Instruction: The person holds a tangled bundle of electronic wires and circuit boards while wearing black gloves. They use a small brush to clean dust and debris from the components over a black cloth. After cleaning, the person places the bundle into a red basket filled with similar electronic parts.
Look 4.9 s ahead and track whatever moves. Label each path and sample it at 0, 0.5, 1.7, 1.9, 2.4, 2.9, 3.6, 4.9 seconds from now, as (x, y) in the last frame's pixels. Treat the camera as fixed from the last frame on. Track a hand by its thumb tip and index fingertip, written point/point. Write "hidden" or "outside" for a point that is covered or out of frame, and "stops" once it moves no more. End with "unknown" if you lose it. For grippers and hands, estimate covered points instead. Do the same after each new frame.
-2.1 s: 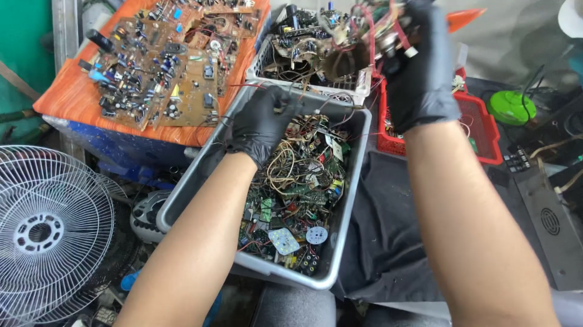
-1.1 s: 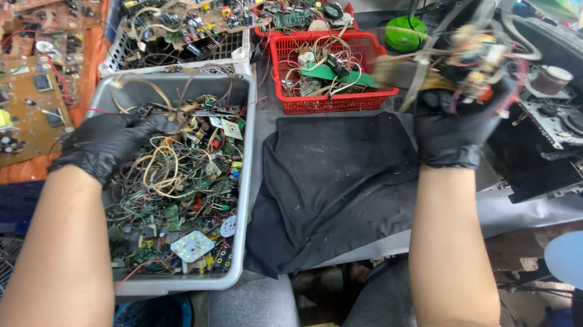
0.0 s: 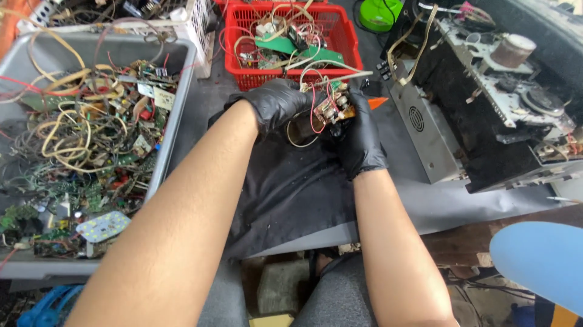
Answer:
tangled bundle of wires and small circuit boards: (331, 102) (313, 101) (304, 106) (300, 108) (303, 116) (288, 122) (286, 121) (301, 127)
brush with orange handle: (346, 114) (340, 119) (335, 116) (328, 113) (335, 121) (366, 111) (348, 116) (361, 110)
left hand: (318, 105)/(311, 106) (304, 86)/(295, 65) (306, 115)/(292, 95) (300, 109)/(287, 90) (291, 104)/(282, 94) (288, 105)/(277, 98) (289, 108)/(278, 100) (299, 121)/(293, 103)
right hand: (339, 87)/(336, 84) (329, 97)/(323, 109) (304, 91)/(312, 91) (294, 89)/(302, 88) (316, 94)/(319, 115) (377, 83)/(368, 99) (355, 87)/(354, 97) (360, 95)/(360, 101)

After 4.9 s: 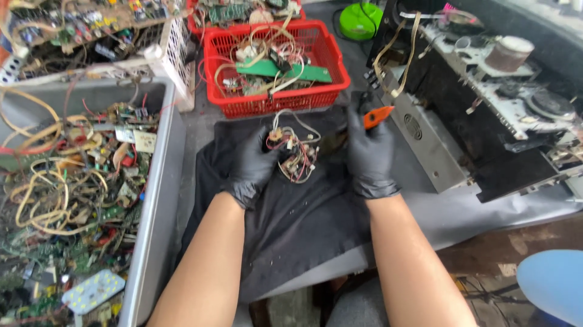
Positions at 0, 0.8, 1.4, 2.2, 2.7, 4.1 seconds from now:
tangled bundle of wires and small circuit boards: (295, 151) (289, 136) (288, 137) (300, 129) (281, 132) (266, 140)
brush with orange handle: (355, 129) (326, 129) (328, 127) (351, 127) (327, 131) (349, 113)
left hand: (292, 145)/(284, 128) (277, 133)/(264, 116) (278, 130)/(271, 111) (310, 148)/(276, 104) (255, 115)/(253, 108) (264, 129)/(268, 132)
right hand: (353, 114)/(354, 119) (318, 123)/(320, 102) (309, 122)/(314, 115) (332, 112)/(341, 104) (317, 124)/(325, 126) (337, 109)/(345, 104)

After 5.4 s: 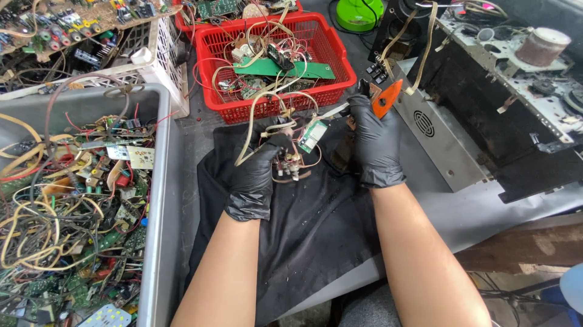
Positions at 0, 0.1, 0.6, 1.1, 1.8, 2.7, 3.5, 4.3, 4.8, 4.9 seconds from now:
tangled bundle of wires and small circuit boards: (291, 145) (295, 147) (287, 148) (287, 150) (284, 139) (312, 142) (323, 115) (301, 119) (340, 106) (349, 100)
brush with orange handle: (369, 120) (370, 119) (366, 115) (314, 142) (342, 123) (358, 120) (364, 138) (349, 141) (373, 137) (382, 134)
left hand: (296, 134)/(287, 117) (292, 131)/(286, 116) (266, 126)/(274, 130) (283, 124)/(288, 127) (256, 129)/(252, 115) (309, 135)/(302, 115) (312, 153)/(310, 143) (315, 154)/(304, 133) (299, 147)/(285, 145) (290, 142)/(273, 143)
right hand: (346, 86)/(349, 95) (340, 89)/(346, 94) (317, 124)/(327, 104) (305, 144)/(305, 131) (318, 122)/(319, 113) (335, 108)/(334, 109) (350, 99)/(356, 97) (322, 112)/(328, 127) (376, 92)/(377, 114) (390, 94)/(392, 110)

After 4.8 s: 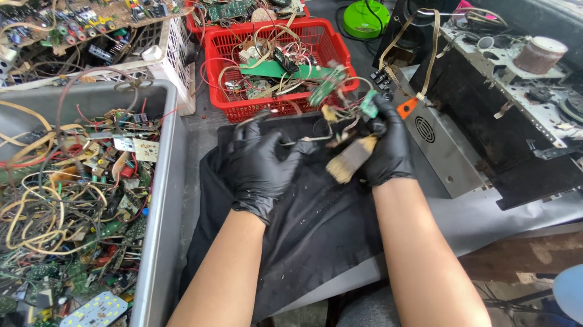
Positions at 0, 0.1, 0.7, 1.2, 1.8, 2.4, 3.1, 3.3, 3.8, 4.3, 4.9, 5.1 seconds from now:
tangled bundle of wires and small circuit boards: (342, 107) (351, 101) (326, 129) (317, 127) (311, 126) (302, 118) (287, 130) (288, 132) (288, 135) (285, 130) (305, 123) (309, 124)
brush with orange handle: (373, 139) (383, 136) (358, 148) (351, 146) (356, 146) (346, 127) (304, 156) (309, 154) (331, 132) (294, 147) (347, 125) (349, 124)
left hand: (300, 145)/(286, 144) (292, 141)/(275, 141) (290, 141)/(281, 129) (306, 147)/(283, 111) (294, 140)/(275, 103) (289, 135)/(278, 115) (275, 134)/(251, 109) (279, 135)/(266, 126) (274, 133)/(273, 121) (287, 140)/(285, 126) (311, 136)/(293, 111) (298, 137)/(288, 114)
right hand: (377, 95)/(378, 117) (392, 97)/(393, 112) (343, 108)/(343, 106) (344, 106)/(343, 103) (338, 110)/(346, 105) (327, 117)/(330, 132) (295, 151)/(292, 137) (298, 158)/(300, 138) (323, 143)/(326, 126) (285, 156)/(297, 129) (313, 123)/(320, 109) (320, 126)/(329, 109)

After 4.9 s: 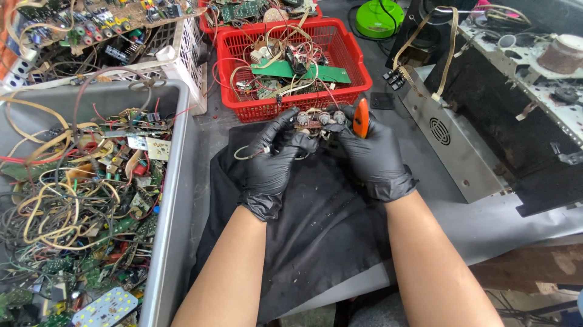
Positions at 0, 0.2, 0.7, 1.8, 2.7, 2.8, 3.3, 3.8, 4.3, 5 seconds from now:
tangled bundle of wires and small circuit boards: (316, 123) (320, 124) (317, 122) (309, 123) (306, 128) (304, 127) (304, 126) (309, 127) (304, 117) (297, 127)
brush with orange handle: (360, 125) (362, 125) (362, 124) (382, 124) (352, 134) (354, 131) (350, 141) (365, 133) (363, 128) (360, 129)
left hand: (322, 136)/(305, 110) (309, 137)/(300, 114) (314, 135)/(304, 117) (305, 134)/(296, 119) (292, 139)/(289, 131) (297, 140)/(292, 131) (294, 140)/(292, 131) (307, 141)/(302, 134) (278, 142)/(288, 139) (288, 136)/(287, 125)
right hand: (325, 123)/(332, 109) (331, 126)/(341, 109) (329, 134)/(337, 106) (361, 108)/(359, 115) (337, 115)/(342, 124) (342, 114)/(346, 123) (342, 119)/(348, 124) (353, 118)/(358, 132) (360, 111)/(367, 130) (351, 111)/(354, 118)

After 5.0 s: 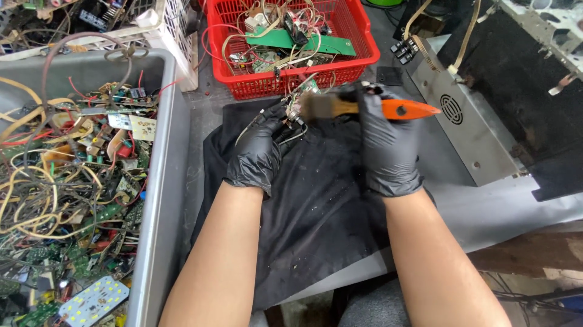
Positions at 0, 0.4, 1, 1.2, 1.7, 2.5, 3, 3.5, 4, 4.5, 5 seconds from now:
brush with orange handle: (366, 108) (386, 99) (374, 102) (355, 114) (346, 115) (358, 107) (357, 106) (373, 102) (363, 104) (352, 116) (357, 116)
left hand: (286, 115)/(285, 104) (285, 113)/(284, 101) (284, 117)/(283, 104) (285, 119)/(284, 107) (279, 114)/(281, 99) (282, 111)/(281, 92) (288, 117)/(285, 99) (305, 110)/(298, 96) (303, 127)/(299, 96) (316, 125)/(306, 101) (316, 116)/(307, 102)
right hand: (356, 87)/(360, 95) (373, 76)/(377, 76) (366, 81)/(374, 101) (337, 91)/(346, 111) (333, 89)/(341, 103) (347, 86)/(352, 89) (341, 88)/(351, 94) (369, 84)/(374, 97) (356, 86)/(363, 100) (331, 99)/(342, 113) (343, 85)/(346, 92)

